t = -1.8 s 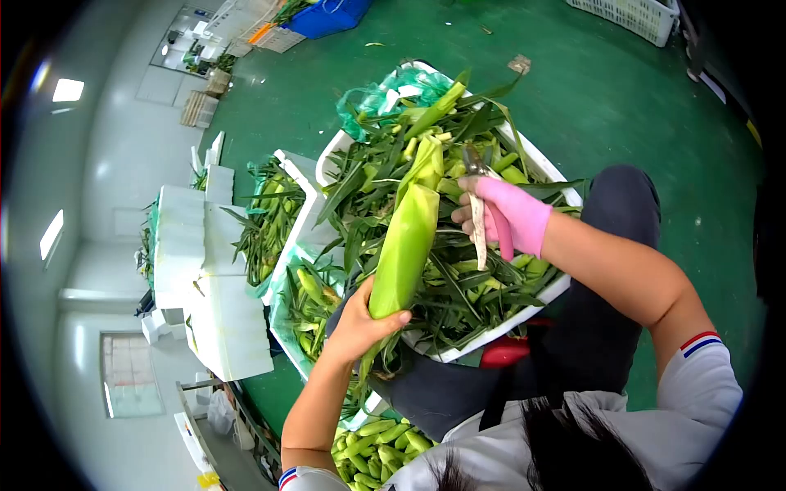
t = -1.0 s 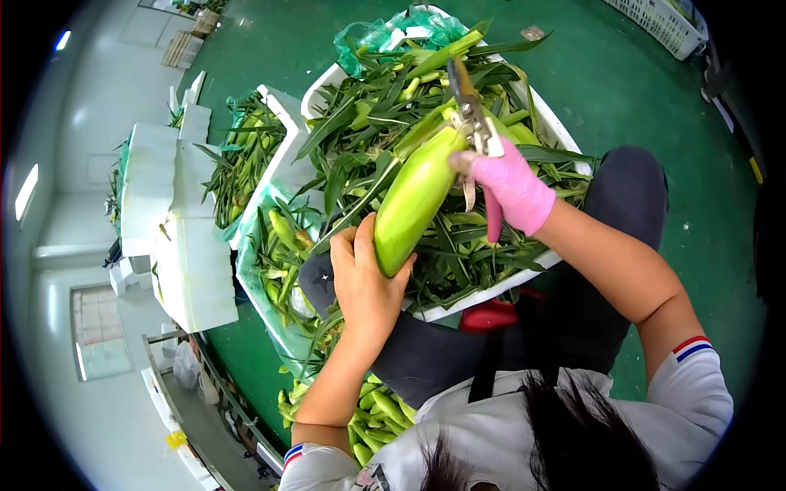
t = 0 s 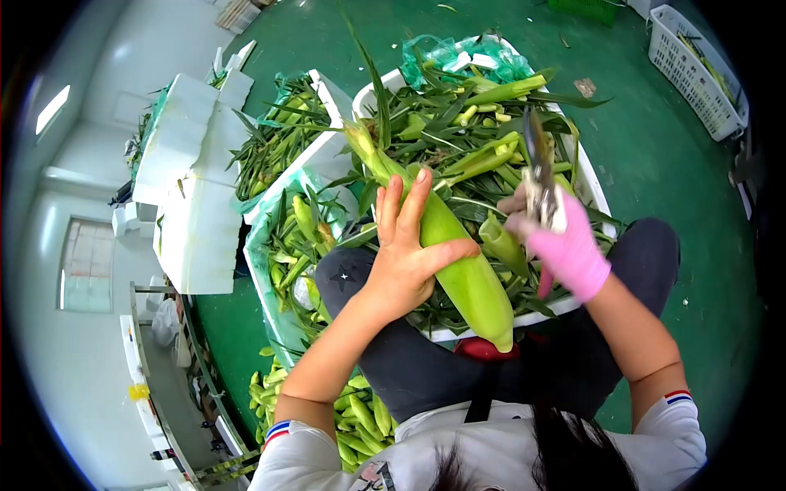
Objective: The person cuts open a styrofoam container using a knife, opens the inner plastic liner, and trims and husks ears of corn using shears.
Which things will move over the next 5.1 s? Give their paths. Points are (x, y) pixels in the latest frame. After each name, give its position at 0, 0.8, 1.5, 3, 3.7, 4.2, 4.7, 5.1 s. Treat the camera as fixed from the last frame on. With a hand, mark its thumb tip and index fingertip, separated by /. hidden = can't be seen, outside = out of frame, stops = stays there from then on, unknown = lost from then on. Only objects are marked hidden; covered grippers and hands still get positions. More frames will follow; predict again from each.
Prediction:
pruning shears with pink handles: (540, 182) (517, 224) (524, 210) (372, 370) (454, 136) (458, 171) (462, 242) (499, 240)
green ear of corn: (454, 258) (464, 210) (465, 253) (345, 326) (276, 443) (265, 435) hidden hidden
green ear of corn: hidden hidden hidden (317, 302) (317, 302) (315, 300) (272, 254) (424, 266)
left hand: (435, 251)/(464, 247) (454, 269)/(428, 211) (441, 277)/(430, 228) (350, 306)/(410, 310) (288, 432)/(280, 442) (329, 308)/(322, 309) (258, 267)/(290, 248) (418, 286)/(415, 244)
right hand: (513, 233)/(520, 199) (507, 264)/(510, 195) (503, 253)/(491, 241) (379, 375)/(355, 352) (455, 137)/(438, 123) (430, 139)/(424, 123) (449, 272)/(454, 232) (497, 274)/(495, 215)

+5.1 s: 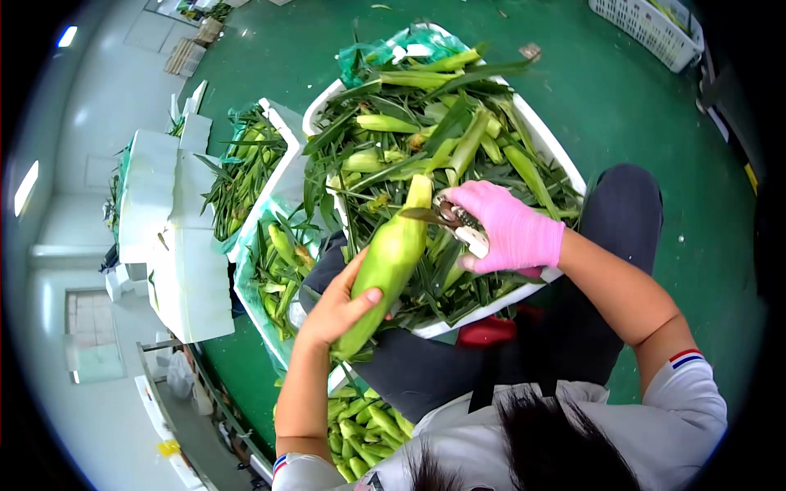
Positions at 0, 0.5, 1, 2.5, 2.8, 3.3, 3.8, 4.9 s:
pruning shears with pink handles: (457, 225) (462, 163) (496, 121) (444, 240) (436, 241) (431, 245) (450, 237) (466, 269)
green ear of corn: (386, 268) (418, 227) (300, 236) (305, 453) hidden hidden hidden hidden
green ear of corn: (321, 310) (321, 310) (321, 310) (321, 310) (321, 310) (255, 342) (365, 265) (383, 324)
left hand: (384, 288)/(378, 247) (419, 270)/(391, 226) (290, 242)/(295, 220) (292, 450)/(301, 444) (296, 366)/(296, 363) (268, 348)/(253, 341) (390, 324)/(342, 261) (373, 332)/(405, 318)
right hand: (463, 259)/(447, 201) (454, 197)/(445, 177) (479, 156)/(478, 123) (437, 262)/(436, 249) (429, 256)/(432, 245) (431, 275)/(421, 248) (442, 274)/(430, 213) (465, 291)/(460, 279)

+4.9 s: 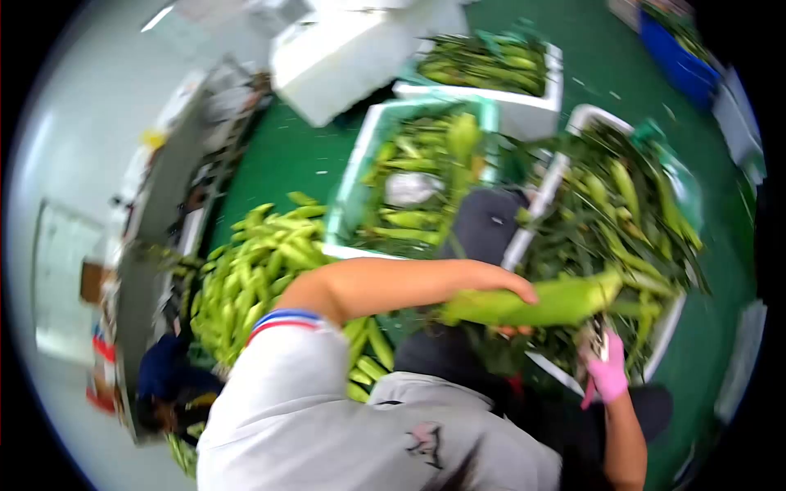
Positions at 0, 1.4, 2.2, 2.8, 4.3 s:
pruning shears with pink handles: (598, 338) (629, 307) (631, 318) (630, 315) (636, 307)
green ear of corn: (534, 302) (570, 246) (585, 304) (578, 292) (578, 303)
left hand: (532, 301)/(540, 315) (574, 190)/(593, 205) (603, 317)/(606, 287) (602, 280)/(597, 276) (594, 301)/(589, 295)
right hand: (582, 347)/(586, 338) (612, 335)/(623, 300) (615, 351)/(620, 301) (614, 343)/(608, 322) (624, 324)/(614, 315)

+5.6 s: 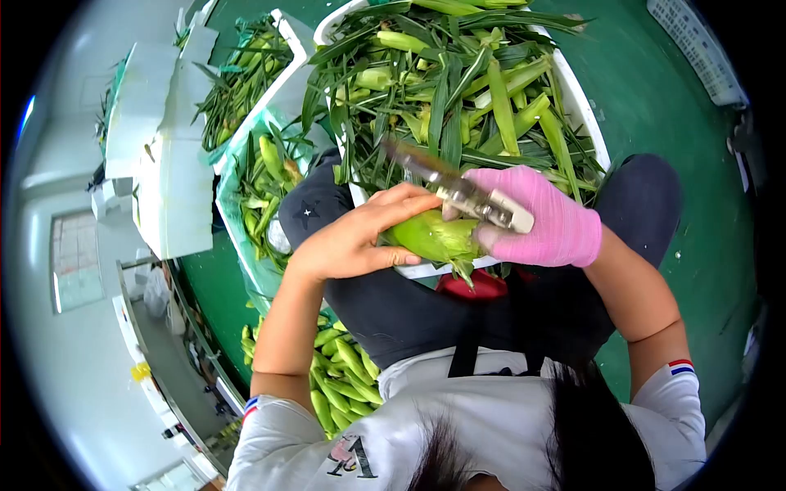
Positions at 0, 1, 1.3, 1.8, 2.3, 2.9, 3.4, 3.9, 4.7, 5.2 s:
pruning shears with pink handles: (467, 194) (436, 200) (448, 169) (438, 166) (332, 313) (268, 313) (295, 313) (292, 314) (268, 255) (424, 164)
green ear of corn: (436, 236) (438, 208) (451, 206) (456, 213) (422, 207) (275, 362) (286, 352) (286, 352) hidden hidden
trimmed green ear of corn: hidden hidden hidden hidden hidden (237, 329) (282, 272) (260, 312) (321, 252) (406, 205)
left hand: (417, 264)/(441, 198) (378, 228)/(370, 245) (360, 220)/(378, 241) (378, 239)/(381, 252) (323, 262)/(374, 255) (273, 371)/(262, 384) (292, 280)/(283, 283) (283, 325)/(286, 321) (308, 284)/(265, 253) (402, 230)/(387, 178)
right hand: (484, 242)/(460, 214) (415, 245)/(399, 212) (434, 227)/(419, 192) (406, 214)/(411, 181) (337, 321)/(313, 302) (277, 324)/(262, 308) (301, 315)/(288, 304) (299, 317)/(286, 305) (271, 302)/(261, 257) (424, 220)/(400, 179)

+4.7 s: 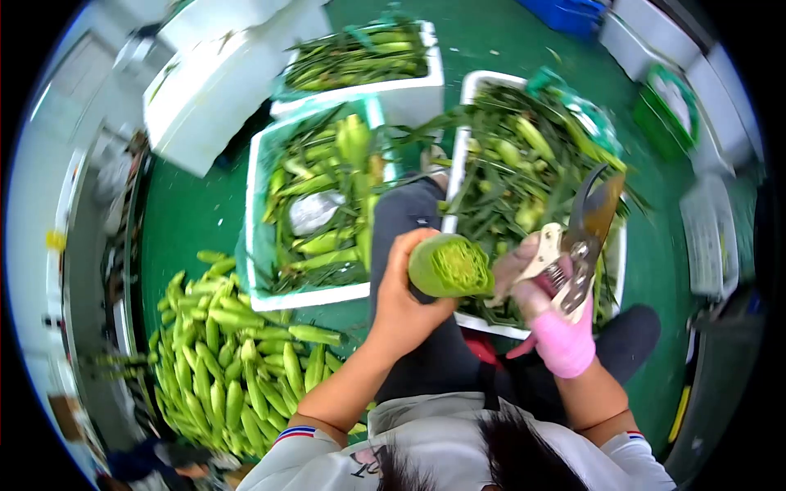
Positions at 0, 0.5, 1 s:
pruning shears with pink handles: (575, 260) (609, 256) (595, 280)
trimmed green ear of corn: (450, 266) (537, 269) (560, 255)
left hand: (453, 292)/(436, 239) (529, 285)/(547, 244) (575, 274)/(560, 269)
right hand: (513, 295)/(517, 251) (596, 287)/(595, 257) (585, 283)/(599, 256)

